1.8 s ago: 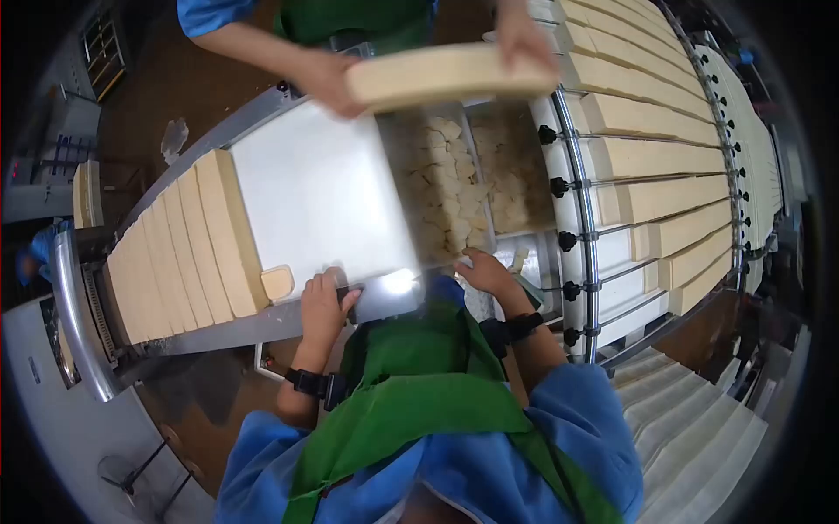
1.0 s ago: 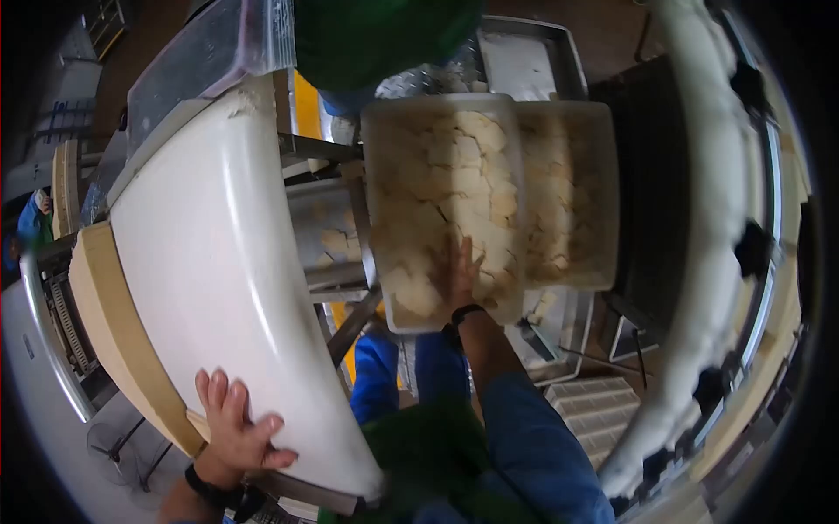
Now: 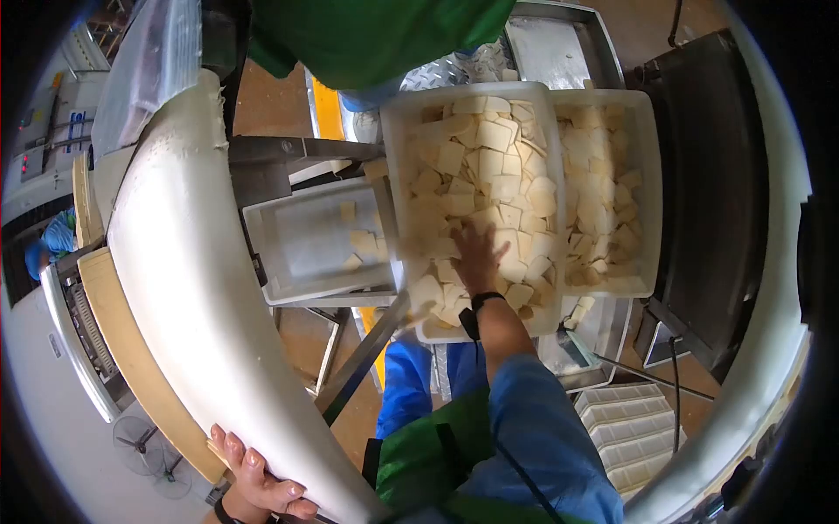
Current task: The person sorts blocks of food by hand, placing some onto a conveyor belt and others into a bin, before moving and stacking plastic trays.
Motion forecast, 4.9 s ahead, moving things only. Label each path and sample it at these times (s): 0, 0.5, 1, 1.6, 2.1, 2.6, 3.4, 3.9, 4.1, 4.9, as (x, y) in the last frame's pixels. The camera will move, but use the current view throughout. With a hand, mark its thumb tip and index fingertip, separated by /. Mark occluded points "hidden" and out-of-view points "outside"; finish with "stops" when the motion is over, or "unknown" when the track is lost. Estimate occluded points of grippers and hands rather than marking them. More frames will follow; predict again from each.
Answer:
long stack of dough strips: (144, 367) (144, 367) (144, 367) (144, 367) (144, 367) (154, 414) hidden hidden hidden hidden
small dough offcut: (221, 450) (221, 450) (221, 450) (265, 447) (325, 400) (325, 400) (325, 400) (325, 400) (325, 400) hidden
pile of dough scraps: (481, 210) (502, 279) stops
left hand: (314, 519)/(297, 486) (326, 518)/(322, 486) (340, 504)/(334, 470) outside (223, 491)/(208, 475) (233, 507)/(196, 467) unknown
right hand: (454, 262)/(457, 228) (395, 264)/(389, 243) (471, 333)/(490, 307) (457, 475)/(465, 453) outside/(184, 514) (98, 327)/(85, 271) unknown

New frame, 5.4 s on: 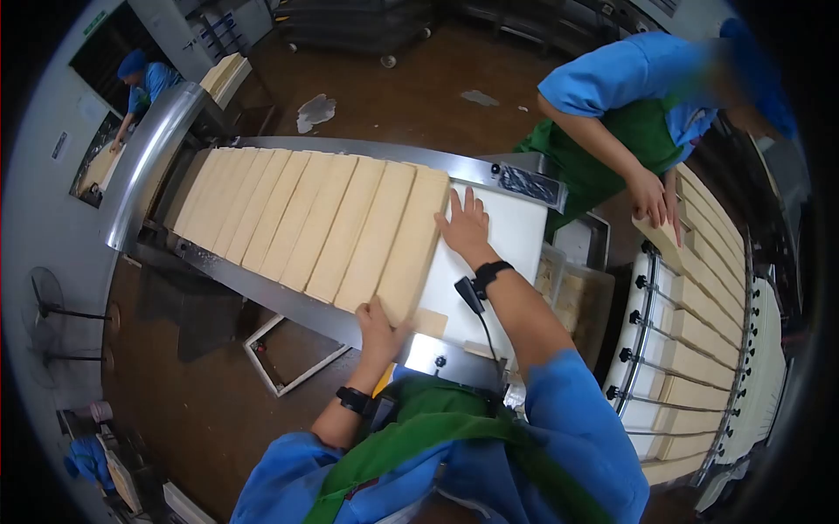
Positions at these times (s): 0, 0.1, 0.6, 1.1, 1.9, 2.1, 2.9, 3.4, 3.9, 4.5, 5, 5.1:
long stack of dough strips: (413, 242) (411, 253) (476, 266) (603, 373) (616, 448) (617, 447) (652, 451) stops
long stack of dough strips: (351, 227) (351, 227) (351, 227) (351, 227) (351, 227) (351, 227) (351, 227) (351, 227) (405, 241) (457, 259) (574, 321) (601, 365)
small dough offcut: hidden hidden hidden hidden (610, 469) (610, 469) (607, 399) hidden hidden hidden hidden hidden
left hand: (409, 323)/(374, 296) (411, 324)/(377, 295) (434, 324)/(415, 288) (564, 377)/(595, 346) (600, 483)/(627, 459) (602, 480)/(628, 458) (598, 403)/(620, 378) (481, 318)/(468, 293) (398, 311)/(363, 294) (417, 315)/(390, 285) (529, 338)/(540, 297) (568, 374)/(594, 337)
right hand: (439, 217)/(454, 191) (423, 202)/(436, 178) (492, 216)/(530, 204) (657, 385)/(663, 401) (661, 443)/(654, 445) (660, 443)/(654, 444) (610, 445)/(631, 430) (574, 368)/(592, 345) (433, 228)/(450, 203) (468, 210)/(504, 197) (634, 324)/(650, 338) (660, 373)/(667, 388)

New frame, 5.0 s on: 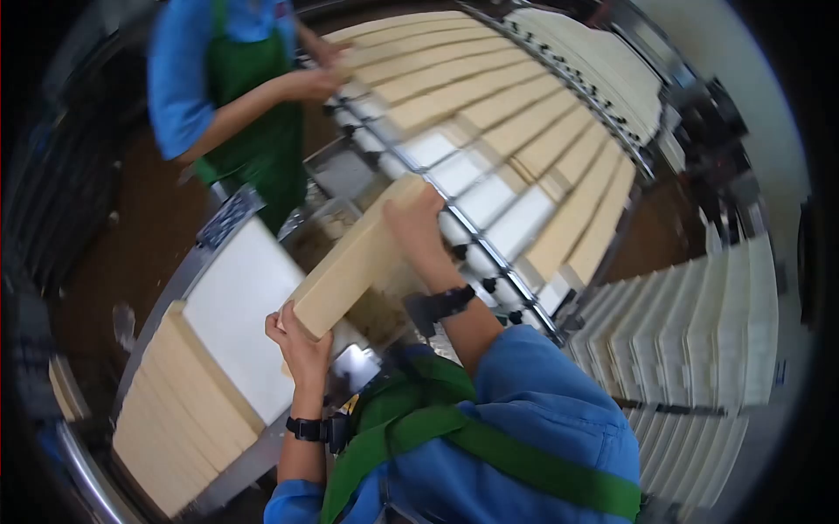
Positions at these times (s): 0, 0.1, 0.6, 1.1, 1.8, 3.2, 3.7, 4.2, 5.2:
long stack of dough strips: (361, 255) (425, 250) (502, 238) (523, 218) (540, 205) stops
long stack of dough strips: (210, 371) (210, 371) (210, 371) (210, 371) (210, 371) (283, 302) (453, 223) (486, 200) (510, 186)
small dough offcut: (271, 404) (271, 404) (271, 404) (271, 404) (314, 350) (327, 337) hidden hidden hidden
small dough offcut: hidden hidden hidden hidden hidden hidden (398, 258) (437, 228) (506, 222)
left hand: (329, 326)/(290, 301) (380, 314)/(351, 275) (493, 284)/(490, 247) (509, 258)/(515, 229) (339, 315)/(315, 297) (301, 367)/(261, 360) (428, 268)/(405, 221) (470, 240)/(453, 196) (390, 266)/(363, 239)
right hand: (391, 204)/(424, 187) (470, 195)/(499, 189) (543, 186)/(548, 191) (530, 202)/(533, 187) (501, 242)/(497, 236) (264, 250)/(287, 214) (503, 177)/(513, 182) (516, 176)/(525, 169) (504, 242)/(525, 206)

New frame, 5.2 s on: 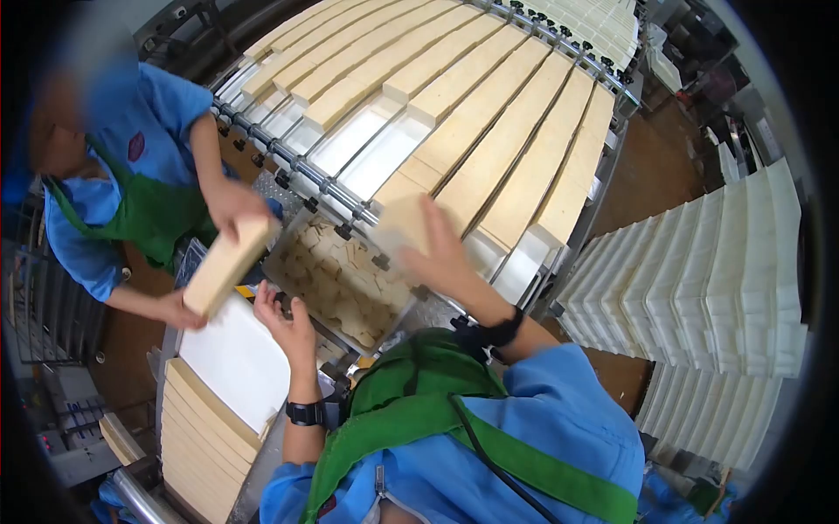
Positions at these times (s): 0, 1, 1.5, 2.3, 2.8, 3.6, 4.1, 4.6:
long stack of dough strips: (210, 406) (210, 406) (203, 399) (207, 405) (217, 346) (310, 162) (350, 136) (357, 126)
left hand: (295, 301)/(262, 282) (252, 382)/(228, 373) (253, 421)/(227, 429) (257, 426)/(238, 436) (259, 397)/(234, 399) (259, 215)/(239, 192) (297, 187)/(287, 164) (281, 238)/(252, 223)
right hand: (403, 251)/(429, 198) (470, 277)/(506, 239) (364, 270)/(376, 217) (180, 375)/(171, 353) (199, 319)/(195, 281) (366, 104)/(382, 104) (346, 120)/(370, 104) (296, 177)/(315, 152)

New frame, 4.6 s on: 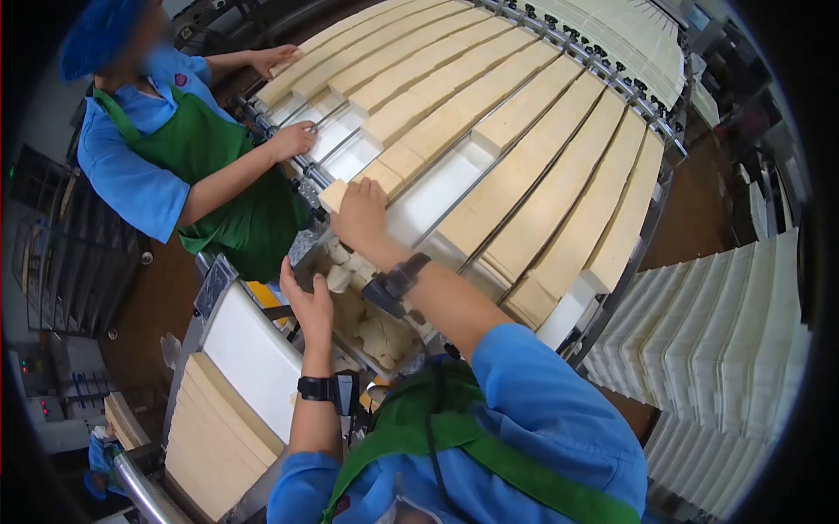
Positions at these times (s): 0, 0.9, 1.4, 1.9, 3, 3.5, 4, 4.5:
long stack of dough strips: (404, 160) (415, 144) (415, 144) (415, 144) hidden hidden hidden hidden
long stack of dough strips: (236, 406) (240, 395) (248, 394) (273, 349) (433, 191) (447, 175) (440, 188) (440, 188)
left hand: (316, 278)/(285, 259) (281, 437)/(256, 446) (280, 438)/(258, 446) (293, 413)/(266, 407) (361, 253)/(346, 224) (341, 342)/(320, 321) (343, 383)/(330, 364) (359, 371)/(347, 353)
right hand: (335, 212)/(357, 186) (312, 307)/(305, 273) (201, 379)/(193, 355) (244, 314)/(257, 275) (375, 230)/(373, 220) (392, 230)/(389, 225) (544, 304)/(568, 269) (542, 303)/(566, 276)

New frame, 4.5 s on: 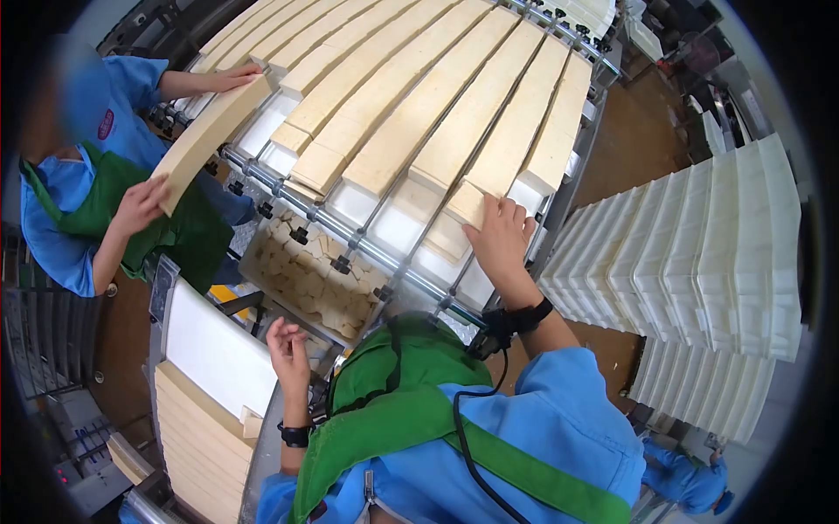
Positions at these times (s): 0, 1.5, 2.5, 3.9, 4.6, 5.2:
empty white plastic tray: (776, 242) (776, 242) (782, 261) (600, 420) (449, 346) (468, 323)
left hand: (296, 335)/(282, 318) (308, 381)/(301, 364) (392, 358)/(388, 346) (486, 417)/(483, 415) (269, 390)/(259, 379) (299, 322)/(287, 314)
right hand: (471, 231)/(491, 198) (461, 211)/(472, 172) (791, 327)/(783, 315) (550, 508)/(547, 499) (522, 425)/(517, 419) (521, 407)/(518, 397)

